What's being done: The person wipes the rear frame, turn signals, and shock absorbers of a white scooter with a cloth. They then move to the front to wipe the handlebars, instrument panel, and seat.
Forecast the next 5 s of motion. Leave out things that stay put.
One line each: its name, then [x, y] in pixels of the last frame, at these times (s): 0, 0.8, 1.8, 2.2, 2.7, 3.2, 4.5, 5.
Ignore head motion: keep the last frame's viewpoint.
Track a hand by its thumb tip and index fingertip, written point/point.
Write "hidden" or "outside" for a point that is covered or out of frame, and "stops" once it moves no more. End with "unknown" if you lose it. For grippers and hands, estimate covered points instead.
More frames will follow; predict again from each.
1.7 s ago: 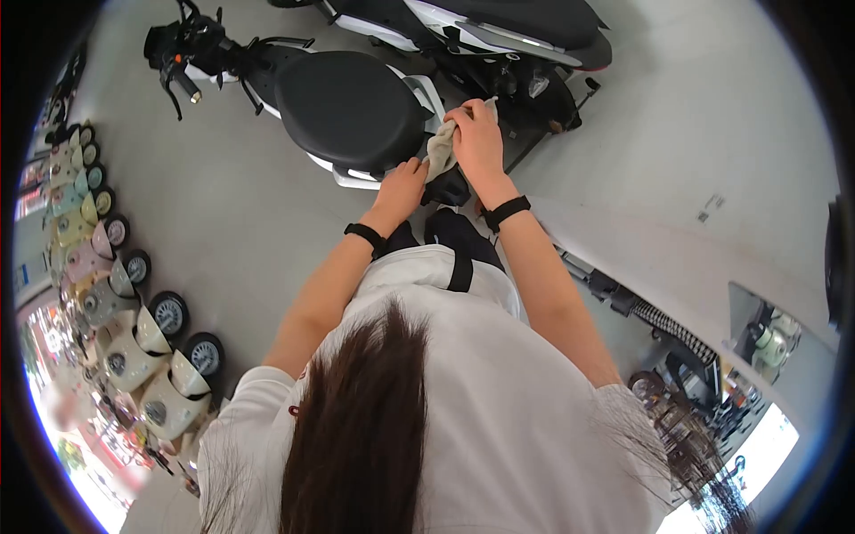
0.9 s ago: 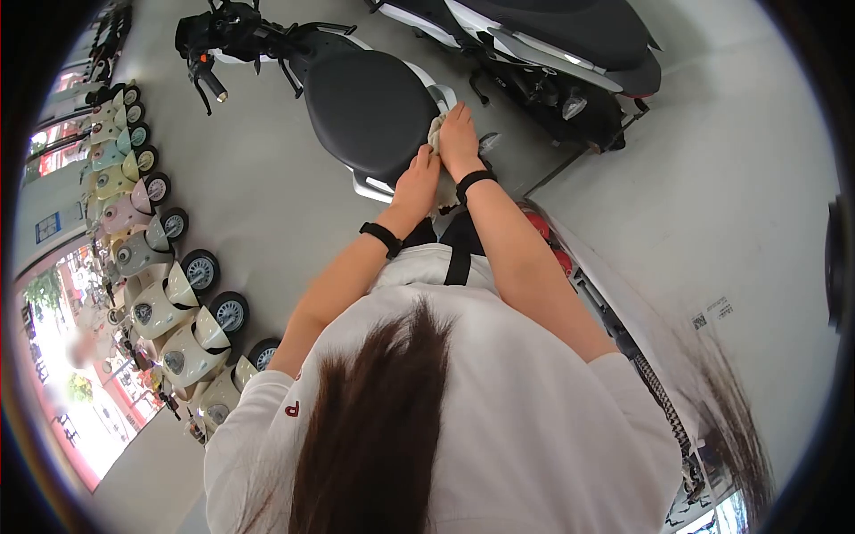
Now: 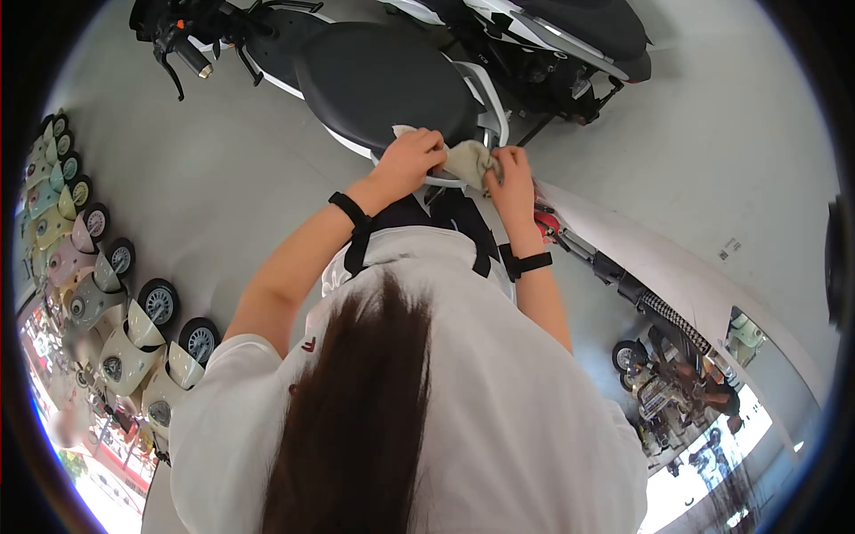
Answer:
beige cleaning cloth: [468, 163] [397, 167] [403, 169] [423, 178] [405, 176] [429, 176] [498, 170] [481, 162]
left hand: [427, 162]/[435, 163] [360, 164]/[371, 167] [368, 168]/[381, 167] [383, 187]/[394, 172] [382, 174]/[388, 167] [397, 177]/[400, 175] [475, 188]/[478, 175] [479, 184]/[478, 174]
right hand: [492, 168]/[497, 155] [412, 176]/[410, 161] [425, 178]/[418, 170] [457, 187]/[445, 172] [428, 183]/[418, 173] [453, 187]/[445, 170] [516, 171]/[525, 159] [482, 150]/[488, 142]

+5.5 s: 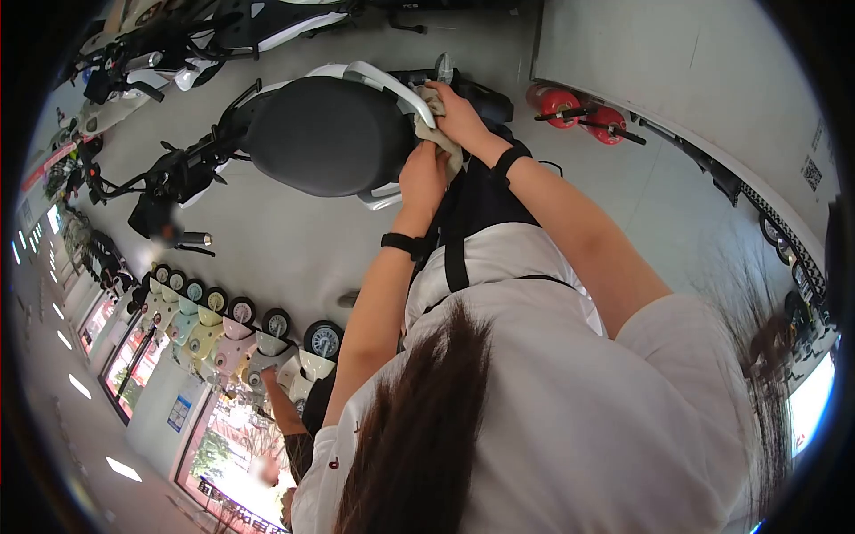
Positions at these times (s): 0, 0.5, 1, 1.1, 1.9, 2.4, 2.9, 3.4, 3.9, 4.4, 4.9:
beige cleaning cloth: [430, 128] [434, 127] [434, 133] [434, 133] [442, 124] [437, 111] [441, 110] [435, 114] [445, 111] [477, 151] [432, 189]
left hand: [446, 158]/[437, 150] [436, 145]/[422, 137] [433, 150]/[421, 137] [432, 146]/[420, 134] [434, 150]/[428, 141] [455, 166]/[437, 129] [455, 164]/[434, 127] [453, 177]/[431, 134] [454, 173]/[431, 134] [454, 187]/[457, 178] [396, 229]/[399, 224]
right hand: [430, 117]/[430, 84] [428, 109]/[436, 93] [414, 100]/[416, 77] [415, 98]/[416, 77] [451, 101]/[452, 99] [448, 95]/[449, 94] [458, 99]/[458, 95] [442, 88]/[454, 80] [459, 102]/[474, 88] [466, 153]/[472, 141] [445, 153]/[450, 150]

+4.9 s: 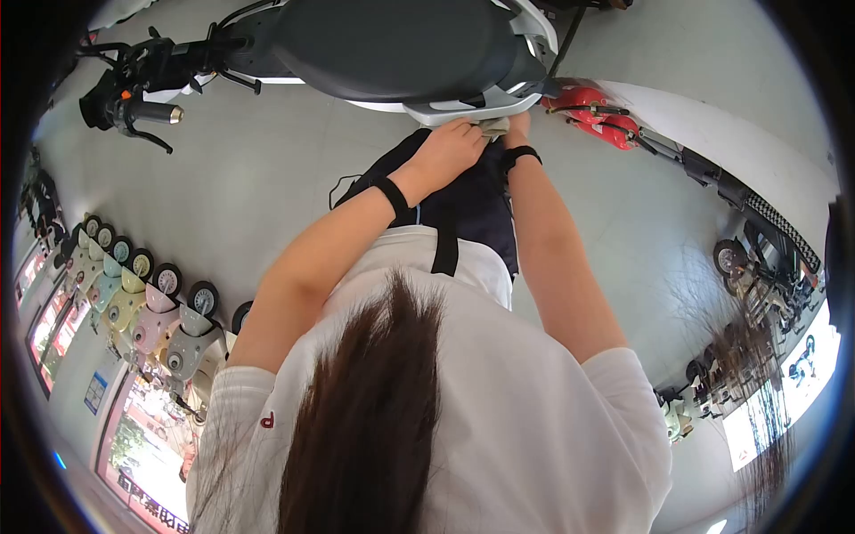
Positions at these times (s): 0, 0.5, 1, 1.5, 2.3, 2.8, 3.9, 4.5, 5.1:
beige cleaning cloth: [494, 127] [492, 120] [453, 124] [409, 129] [447, 112] [470, 110] [502, 103] [500, 104] [522, 87]
left hand: [469, 148]/[474, 143] [429, 122]/[443, 110] [416, 134]/[423, 122] [355, 141]/[361, 133] [395, 133]/[416, 114] [429, 128]/[431, 125] [424, 128]/[426, 118] [424, 129]/[428, 118] [484, 138]/[503, 105]
right hand: [498, 103]/[500, 103] [540, 116]/[550, 97] [481, 126]/[480, 109] [464, 119]/[455, 100] [493, 121]/[471, 100] [490, 123]/[482, 84] outside [555, 99]/[556, 63] [544, 78]/[552, 62]

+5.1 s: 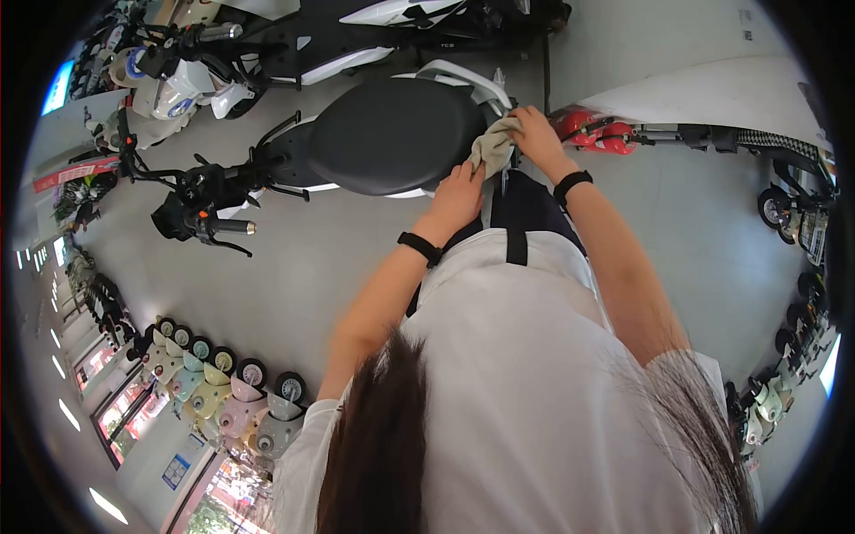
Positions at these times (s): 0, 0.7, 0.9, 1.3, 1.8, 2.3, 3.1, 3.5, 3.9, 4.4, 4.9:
beige cleaning cloth: [494, 147] [492, 130] [492, 138] [485, 151] [427, 204] [280, 279] [202, 251] [205, 252] [219, 248] [226, 255] [204, 248]
left hand: [480, 197]/[484, 167] [498, 166]/[491, 155] [486, 169]/[483, 164] [473, 186]/[475, 181] [399, 230]/[405, 226] [280, 304]/[274, 295] [199, 262]/[193, 255] [205, 262]/[200, 255] [232, 262]/[230, 258] [229, 262]/[230, 258] [205, 262]/[199, 253]
right hand: [510, 131]/[511, 116] [494, 120]/[502, 110] [494, 128]/[503, 120] [498, 149]/[502, 131] [452, 196]/[450, 182] [299, 268]/[289, 250] [214, 237]/[197, 239] [212, 242]/[198, 240] [215, 243]/[201, 239] [225, 249]/[212, 242] [216, 240]/[203, 232]

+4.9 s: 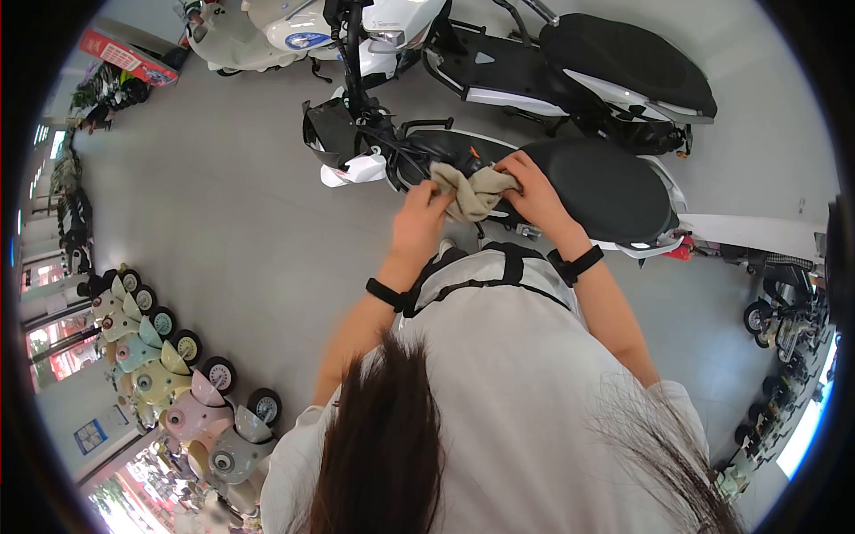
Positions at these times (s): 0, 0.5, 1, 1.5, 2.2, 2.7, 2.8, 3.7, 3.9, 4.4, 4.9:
beige cleaning cloth: [472, 191] [503, 196] [495, 195] [512, 209] [484, 199] [449, 163] [422, 143] [428, 151] [428, 156] [423, 165] [414, 136]
left hand: [444, 210]/[455, 193] [478, 221]/[489, 206] [478, 219]/[494, 198] [489, 223]/[504, 209] [451, 221]/[453, 203] [412, 195]/[417, 178] [388, 176]/[387, 156] [419, 187]/[421, 175] [418, 189]/[418, 178] [396, 184]/[398, 170] [392, 150]/[398, 131]
right hand: [506, 193]/[498, 172] [523, 167]/[512, 156] [484, 153]/[467, 174] [512, 176]/[498, 193] [508, 207]/[506, 181] [514, 170]/[489, 145] [477, 139]/[452, 119] [446, 142]/[442, 138] [453, 153]/[450, 137] [443, 192]/[431, 175] [433, 145]/[423, 126]

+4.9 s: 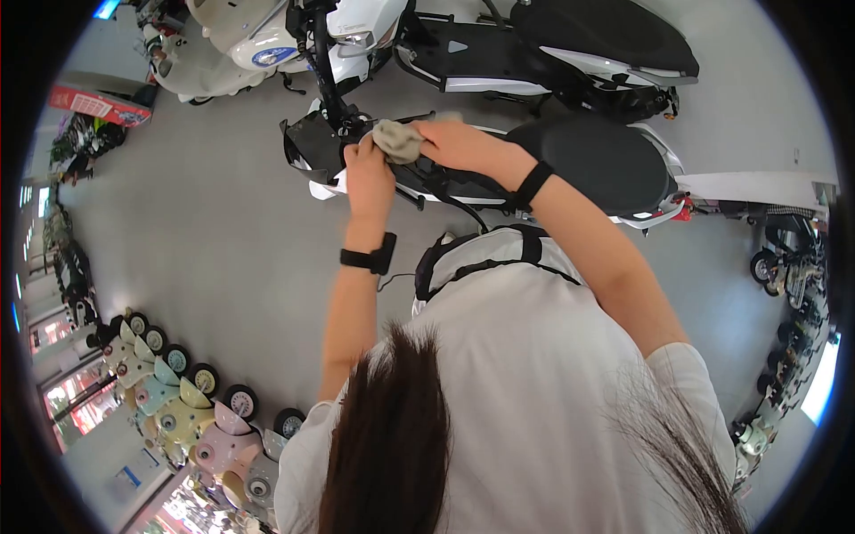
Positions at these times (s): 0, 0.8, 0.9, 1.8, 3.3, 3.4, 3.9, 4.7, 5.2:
beige cleaning cloth: [401, 140] [410, 149] [409, 139] [420, 133] [438, 157] [436, 160] [420, 159] [409, 171] [395, 186]
left hand: [380, 158]/[384, 138] [403, 176]/[400, 155] [393, 163]/[392, 147] [401, 166]/[399, 139] [421, 195]/[414, 179] [419, 193]/[413, 178] [410, 192]/[404, 179] [400, 203]/[395, 191] [366, 207]/[366, 190]
right hand: [423, 147]/[409, 129] [437, 160]/[441, 143] [433, 148]/[443, 137] [435, 133]/[436, 143] [474, 159]/[460, 149] [471, 156]/[458, 149] [446, 155]/[431, 148] [431, 177]/[410, 161] [419, 196]/[398, 183]

